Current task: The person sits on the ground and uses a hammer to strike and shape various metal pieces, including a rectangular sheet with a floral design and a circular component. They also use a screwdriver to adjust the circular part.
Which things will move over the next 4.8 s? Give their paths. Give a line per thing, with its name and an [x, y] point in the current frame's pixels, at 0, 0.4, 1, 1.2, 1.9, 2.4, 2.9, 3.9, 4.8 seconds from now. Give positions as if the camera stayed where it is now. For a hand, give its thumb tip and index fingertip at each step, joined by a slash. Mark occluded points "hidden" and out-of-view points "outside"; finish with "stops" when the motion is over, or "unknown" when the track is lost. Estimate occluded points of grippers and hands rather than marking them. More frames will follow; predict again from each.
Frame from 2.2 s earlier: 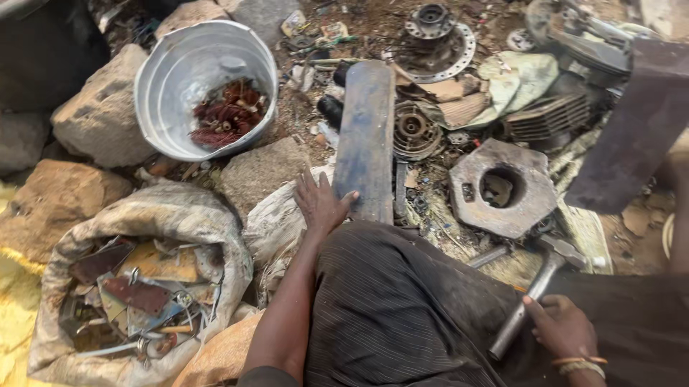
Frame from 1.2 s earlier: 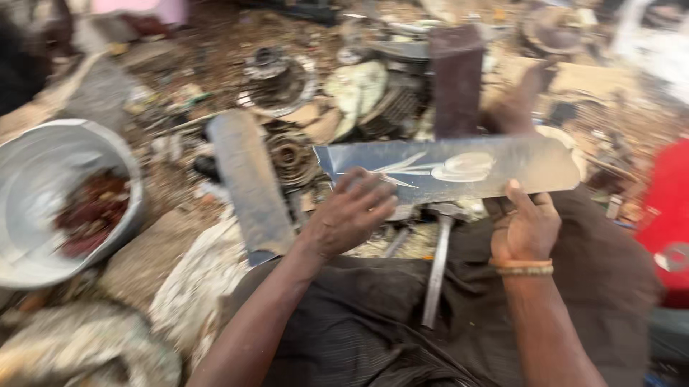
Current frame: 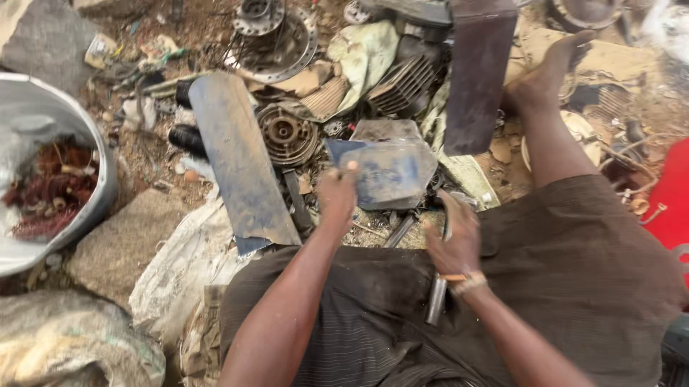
blue metal fan blade with tulip design: [382, 172] [378, 170] [386, 175] [382, 173] [372, 162] outside hidden hidden hidden
blue metal fan blade with tulip design: [242, 161] [242, 161] [242, 161] [242, 161] [242, 161] [242, 161] [243, 162] [351, 90] [469, 173]
steel hammer: [444, 253] [452, 249] [658, 215] [440, 201] [467, 230] [465, 221] [453, 237] [447, 249] [447, 249]
left hand: [356, 173]/[356, 182] [351, 163]/[348, 175] [360, 168]/[359, 182] [355, 171]/[356, 181] [357, 153]/[352, 159] outside [262, 128]/[245, 146] [337, 185]/[313, 119] [379, 182]/[371, 181]
right hand: [423, 225]/[439, 195] [436, 256]/[444, 238] [570, 228]/[566, 216] [448, 221]/[450, 232] [453, 239]/[455, 249] [427, 220]/[419, 222] [434, 253]/[456, 250] [471, 218]/[467, 204] [517, 176]/[524, 168]

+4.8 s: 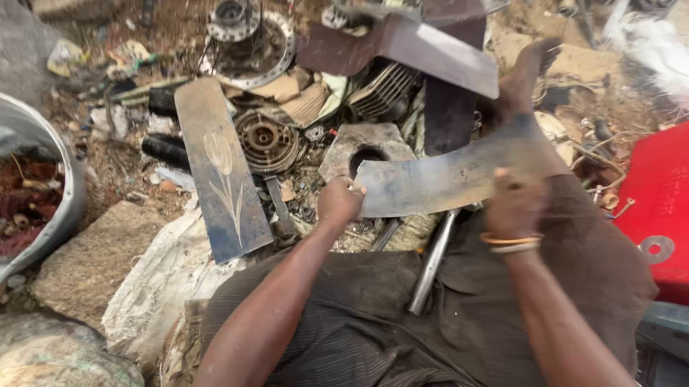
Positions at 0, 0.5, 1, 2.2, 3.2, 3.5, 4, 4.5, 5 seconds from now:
blue metal fan blade with tulip design: [452, 178] [398, 181] [376, 161] [368, 161] hidden hidden hidden hidden hidden
blue metal fan blade with tulip design: [221, 169] [221, 169] [221, 169] [221, 169] [221, 169] [221, 169] [219, 133] [445, 193] [430, 181]
steel hammer: [435, 256] [435, 256] [443, 243] [471, 193] [434, 229] [427, 236] [419, 237] [421, 251] [421, 251]
left hand: [364, 189]/[356, 188] [363, 181]/[358, 186] [344, 163]/[340, 167] [330, 159]/[328, 167] outside [224, 218]/[188, 215] [213, 174]/[199, 180] [359, 177]/[342, 174] [340, 172]/[341, 183]
right hand: [498, 180]/[505, 172] [405, 215]/[398, 183] [427, 226]/[430, 225] [453, 221]/[446, 234] unknown

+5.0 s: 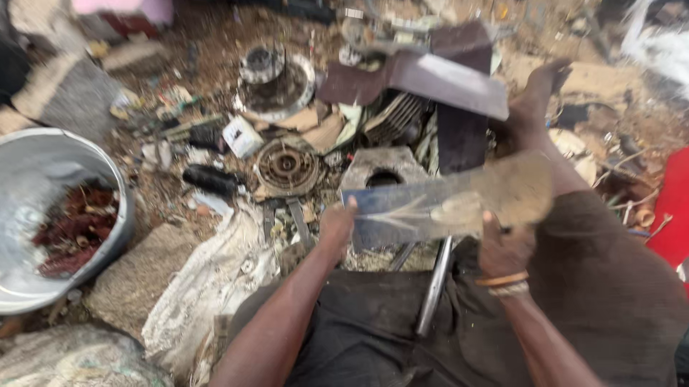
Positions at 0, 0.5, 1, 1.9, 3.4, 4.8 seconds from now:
blue metal fan blade with tulip design: [447, 206] [389, 205] [382, 198] [384, 198] hidden hidden
steel hammer: [436, 282] [436, 282] [453, 266] [466, 207] [463, 257] [483, 241]
left hand: [357, 199]/[360, 209] [364, 208]/[360, 203] [354, 194]/[349, 190] [346, 193]/[340, 194] [331, 308]/[338, 301] outside
right hand: [485, 218]/[499, 212] [405, 246]/[386, 214] [439, 267]/[442, 265] [460, 249]/[461, 263] [446, 268]/[454, 263] [484, 233]/[474, 221]

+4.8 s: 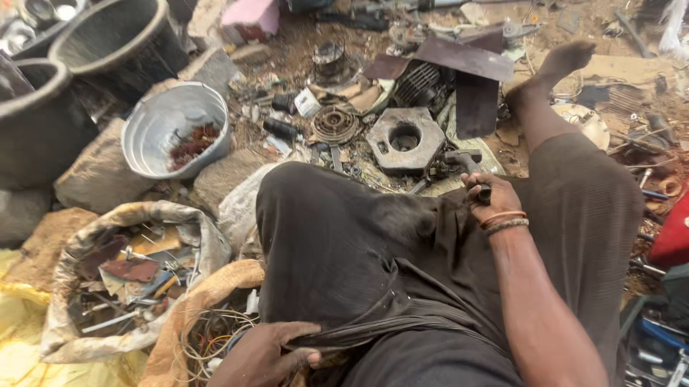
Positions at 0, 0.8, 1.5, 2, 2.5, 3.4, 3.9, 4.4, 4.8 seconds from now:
steel hammer: [474, 177] [525, 95] [453, 80] [375, 191] [403, 186] stops
round cream fan motor: [576, 129] [576, 129] [576, 129] [576, 129] [563, 137] [517, 156] [420, 139] [412, 139] [412, 139]
left hand: [315, 357]/[315, 332] [403, 273]/[393, 250] [423, 264]/[400, 259] [411, 252]/[401, 249] [401, 253]/[384, 248] [423, 248]/[407, 250] [429, 258]/[428, 262] [426, 263]/[409, 265] [428, 280]/[412, 268]
right hand: [475, 170]/[472, 166] [536, 167]/[527, 115] [458, 99]/[447, 85] [397, 215]/[388, 194] [562, 102]/[573, 101] [531, 136]/[542, 145] [427, 127]/[431, 129] [499, 178]/[508, 165] [514, 204]/[523, 210]

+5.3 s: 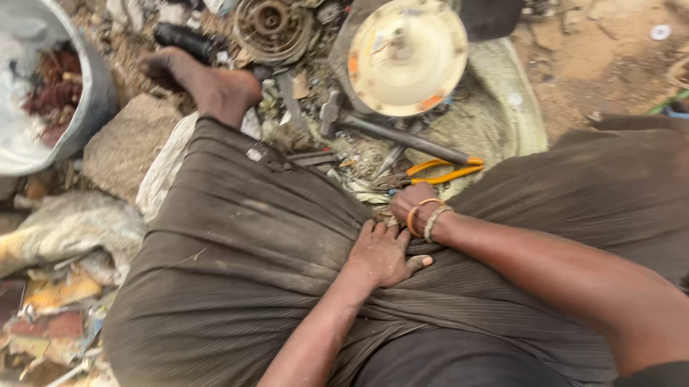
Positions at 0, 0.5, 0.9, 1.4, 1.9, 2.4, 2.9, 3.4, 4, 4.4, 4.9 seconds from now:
green-handled screwdriver: [401, 193] [401, 193] [402, 202] [524, 113] [577, 76] [597, 72] [617, 68] [635, 65] [636, 78] [611, 55] [647, 65]
yellow-handled pliers: [433, 173] [450, 169] hidden hidden hidden [586, 75] stops
dark-handled screwdriver: [409, 195] [409, 195] [409, 195] [409, 195] [481, 141] [570, 76] [603, 26] stops
flat grey steel chisel: [291, 102] [291, 102] [291, 102] [291, 102] [291, 102] [291, 102] [291, 102] [291, 102] [291, 102] [298, 91] [302, 59]
flat rusty steel chisel: [312, 160] [312, 160] [312, 160] [312, 160] [312, 160] hidden hidden hidden hidden hidden [317, 72]
left hand: [431, 260]/[407, 230] [436, 259]/[412, 232] [437, 256]/[413, 229] [423, 221]/[405, 222] [387, 203]/[393, 192] [453, 126]/[455, 120] [325, 155]/[328, 153] [308, 161]/[317, 134] [300, 105]/[280, 102] [314, 110]/[287, 99] [317, 77]/[289, 69]
right hand: [406, 214]/[409, 213] [425, 194]/[412, 172] [425, 202]/[420, 193] [552, 113]/[540, 112] [583, 72]/[588, 72] [625, 82]/[621, 83] [614, 84]/[608, 85] [604, 78]/[597, 85] [603, 76]/[604, 72] [602, 58]/[609, 57] [633, 54]/[627, 61]

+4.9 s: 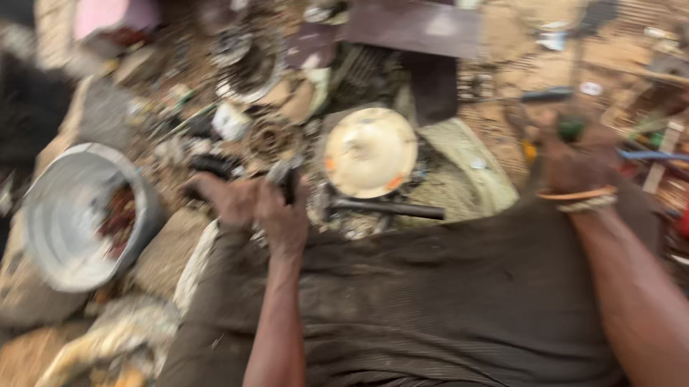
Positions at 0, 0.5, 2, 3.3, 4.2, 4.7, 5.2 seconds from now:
green-handled screwdriver: [571, 124] [646, 113] [451, 131] [423, 172] [416, 178] [427, 159] [426, 159]
flat grey steel chisel: [282, 177] [499, 121] [495, 113] stops
flat rusty steel chisel: [293, 185] [486, 134] [540, 127] stops
left hand: [303, 180]/[283, 177] [434, 130]/[422, 127] [370, 149]/[353, 137] [366, 153]/[353, 140] [363, 158]/[348, 142] [366, 158]/[350, 144] [367, 157]/[351, 147]
right hand: [548, 121]/[550, 125] [610, 99]/[601, 106] [454, 147]/[461, 131] [433, 182]/[436, 169] [425, 184]/[427, 174] [453, 156]/[466, 151] [453, 155]/[458, 153]

